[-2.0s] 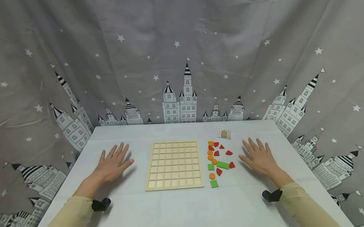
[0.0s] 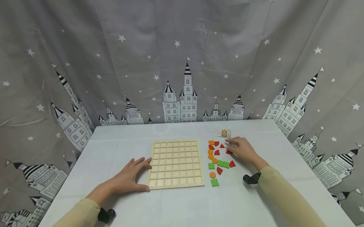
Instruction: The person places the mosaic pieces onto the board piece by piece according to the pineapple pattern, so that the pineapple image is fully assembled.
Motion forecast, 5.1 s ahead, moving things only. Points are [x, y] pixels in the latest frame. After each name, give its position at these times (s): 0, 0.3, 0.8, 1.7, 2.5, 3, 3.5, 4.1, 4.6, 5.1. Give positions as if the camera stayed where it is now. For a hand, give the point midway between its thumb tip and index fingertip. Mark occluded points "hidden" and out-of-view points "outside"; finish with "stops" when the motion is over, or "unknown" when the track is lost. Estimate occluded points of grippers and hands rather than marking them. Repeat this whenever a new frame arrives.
red triangle piece: [222, 146] [222, 146] [222, 146] [222, 146] [222, 147] [222, 146] [220, 144] [188, 147] [177, 149] [175, 150]
right hand: [219, 144] [217, 144] [216, 144] [216, 146] [217, 146] [216, 147] [214, 145] [183, 146] [171, 149] [169, 149]

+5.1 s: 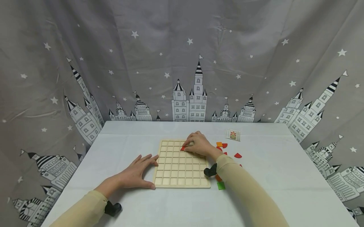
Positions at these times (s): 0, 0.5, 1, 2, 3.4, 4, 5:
right hand: [177, 148] [177, 148] [177, 149] [192, 143] [215, 143] stops

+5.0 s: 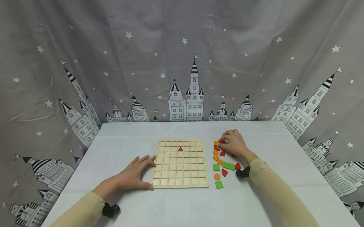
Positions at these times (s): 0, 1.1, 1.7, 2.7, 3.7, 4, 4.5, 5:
orange square piece: [217, 143] [184, 151] [180, 153] stops
right hand: [212, 143] [180, 151] [176, 154] [178, 152] [229, 152] [229, 154] [226, 153] [226, 153]

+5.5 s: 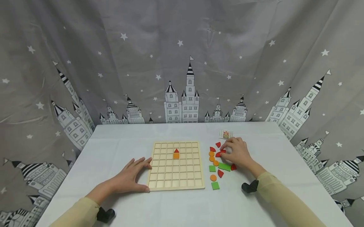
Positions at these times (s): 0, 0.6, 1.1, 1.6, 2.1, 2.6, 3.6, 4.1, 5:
red quarter-circle piece: [223, 151] [188, 153] [183, 154] stops
right hand: [213, 152] [179, 154] [174, 155] [175, 155] [185, 147] [210, 145] [210, 153] [211, 153] [216, 154]

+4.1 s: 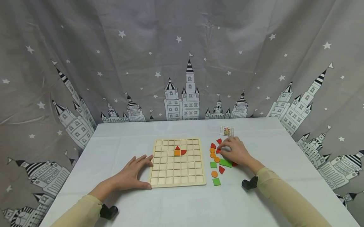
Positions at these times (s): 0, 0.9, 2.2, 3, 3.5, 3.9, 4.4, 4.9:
red quarter-circle piece: [218, 151] [224, 150] [224, 150] [224, 150] [223, 149] [207, 146] [179, 150] [171, 153]
right hand: [212, 150] [216, 151] [220, 150] [220, 151] [218, 150] [203, 147] [174, 152] [166, 153]

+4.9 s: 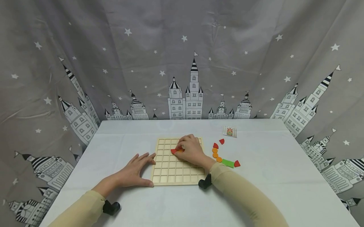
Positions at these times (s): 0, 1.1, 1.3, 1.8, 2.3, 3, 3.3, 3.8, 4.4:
orange circle piece: [219, 160] [219, 160] [219, 160] [219, 160] [219, 160] [219, 160] [219, 159] [225, 153] [229, 151]
right hand: [169, 151] [169, 151] [170, 149] [181, 142] [207, 142] [214, 157] [213, 159] [219, 153] [224, 151]

